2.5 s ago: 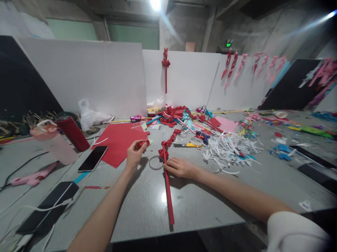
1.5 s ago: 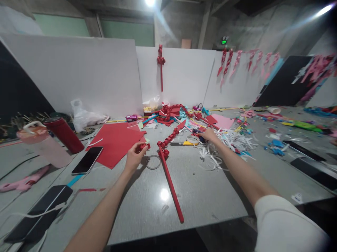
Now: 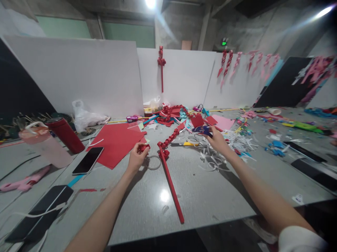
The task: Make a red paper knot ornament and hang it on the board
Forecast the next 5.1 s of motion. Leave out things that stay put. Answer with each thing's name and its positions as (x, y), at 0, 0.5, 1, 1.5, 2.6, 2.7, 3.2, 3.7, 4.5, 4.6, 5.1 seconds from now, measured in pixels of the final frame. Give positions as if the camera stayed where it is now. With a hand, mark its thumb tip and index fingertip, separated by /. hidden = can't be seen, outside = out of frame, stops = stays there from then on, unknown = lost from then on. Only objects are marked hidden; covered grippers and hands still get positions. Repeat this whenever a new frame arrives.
blue hot glue gun: (203, 130) (204, 136) (208, 132) (218, 128) (214, 130) (214, 129) (216, 129) (208, 135) (208, 136) (207, 136) (204, 141)
small red paper knot: (144, 147) (180, 132) hidden hidden hidden hidden hidden hidden hidden hidden hidden
small red paper square: (197, 121) (198, 127) (199, 124) (199, 134) (206, 130) stops
left hand: (150, 147)/(147, 146) (187, 134)/(189, 133) (195, 129)/(196, 128) (189, 129)/(190, 128) (193, 131)/(190, 135) (198, 133)/(195, 137) (200, 132)/(197, 138) (198, 132)/(196, 133) (198, 134)/(197, 135) (196, 132)/(195, 134) (201, 135)/(195, 139)
right hand: (203, 134)/(205, 129) (205, 140)/(205, 136) (209, 138)/(209, 134) (218, 134)/(220, 133) (215, 136)/(216, 134) (215, 136)/(216, 135) (216, 135)/(217, 135) (210, 141)/(210, 137) (209, 141)/(209, 138) (209, 141)/(209, 138) (206, 145)/(204, 141)

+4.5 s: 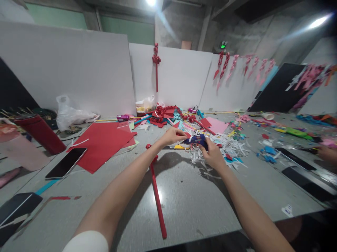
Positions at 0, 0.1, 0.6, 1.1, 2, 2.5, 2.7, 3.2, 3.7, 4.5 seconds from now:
blue hot glue gun: (197, 140) (197, 140) (193, 146) (193, 146) (199, 140) (198, 141) (198, 142) (203, 140) (200, 140) (187, 149)
small red paper knot: hidden hidden hidden hidden hidden hidden hidden hidden (164, 145) (155, 162)
left hand: (188, 138)/(187, 139) (186, 135)/(186, 137) (190, 139)/(184, 143) (191, 143)/(187, 143) (188, 137)/(187, 137) (189, 137)/(188, 139) (187, 134)/(186, 136) (187, 132)/(184, 131) (166, 139)/(169, 141) (155, 156)/(158, 158)
right hand: (199, 145)/(200, 142) (199, 145)/(200, 142) (196, 150)/(194, 145) (196, 150)/(194, 144) (203, 146)/(204, 139) (202, 146)/(203, 140) (203, 147)/(203, 140) (207, 145)/(208, 139) (203, 146)/(203, 146) (185, 155)/(190, 152)

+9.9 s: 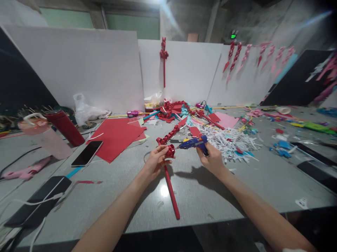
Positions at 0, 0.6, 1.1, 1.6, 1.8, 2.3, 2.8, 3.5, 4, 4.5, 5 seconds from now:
small red paper knot: (170, 151) (171, 150) (172, 151) (171, 152) (171, 151) (171, 151) (171, 151) (171, 152) (171, 152) (162, 145) (150, 137)
left hand: (170, 148)/(168, 147) (170, 148)/(169, 148) (171, 149)/(170, 145) (171, 149)/(172, 144) (170, 148)/(171, 144) (170, 148)/(169, 145) (170, 148)/(169, 145) (171, 149)/(170, 146) (170, 149)/(170, 146) (160, 142)/(160, 141) (149, 135)/(147, 132)
right hand: (198, 148)/(198, 146) (192, 148)/(199, 146) (198, 148)/(200, 149) (198, 148)/(199, 149) (198, 149)/(199, 150) (191, 150)/(199, 150) (196, 150)/(197, 149) (199, 148)/(199, 148) (198, 149)/(198, 150) (198, 148)/(200, 148) (195, 146)/(200, 150)

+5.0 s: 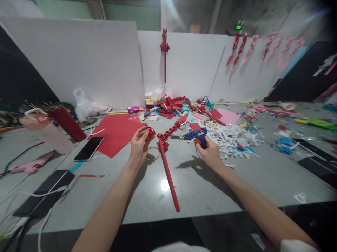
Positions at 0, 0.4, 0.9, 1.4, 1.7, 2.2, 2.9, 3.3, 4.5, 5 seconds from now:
blue hot glue gun: (196, 134) (177, 129) (167, 128) (166, 130) (165, 130) (166, 129) (166, 130) (166, 128) (173, 116) (195, 123)
small red paper knot: (151, 132) (147, 132) (150, 141) (150, 140) (150, 140) (150, 140) (150, 141) (150, 141) (152, 140) (157, 141)
left hand: (149, 131)/(147, 128) (145, 130)/(143, 129) (147, 137)/(145, 138) (148, 136)/(146, 137) (148, 136)/(146, 137) (148, 136)/(145, 137) (148, 136)/(146, 136) (148, 137)/(146, 137) (151, 137)/(148, 136) (160, 146)/(155, 139)
right hand: (195, 142)/(200, 145) (179, 135)/(182, 132) (175, 132)/(173, 128) (175, 132)/(171, 128) (175, 131)/(171, 128) (170, 134)/(172, 127) (175, 131)/(170, 126) (175, 130)/(171, 125) (177, 122)/(179, 120) (194, 130)/(198, 133)

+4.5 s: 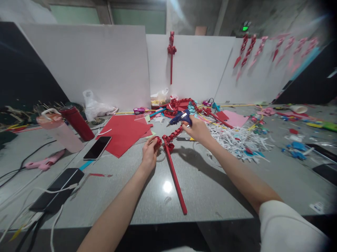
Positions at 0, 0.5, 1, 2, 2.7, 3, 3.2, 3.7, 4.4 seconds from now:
blue hot glue gun: (181, 118) (203, 126) (208, 129) (198, 139) (204, 139) stops
red paper stick with braided tail: (173, 170) (173, 170) (173, 170) (173, 170) (178, 168) (180, 165) (181, 160) (183, 156) (180, 161)
small red paper knot: (158, 141) (164, 143) (166, 144) (164, 143) (163, 141) (167, 135) (171, 128) (176, 124) (172, 127)
left hand: (158, 138)/(155, 137) (168, 148)/(163, 140) (171, 150)/(170, 144) (169, 146)/(169, 143) (169, 145)/(167, 140) (163, 140)/(161, 137) (164, 140)/(165, 144) (172, 146)/(167, 140) (180, 146)/(180, 150)
right hand: (184, 124)/(187, 122) (202, 132)/(206, 136) (205, 135)/(208, 140) (196, 143)/(200, 139) (174, 163)/(175, 163) (176, 159)/(175, 159) (176, 156)/(175, 156) (179, 151)/(178, 152) (183, 148)/(186, 155)

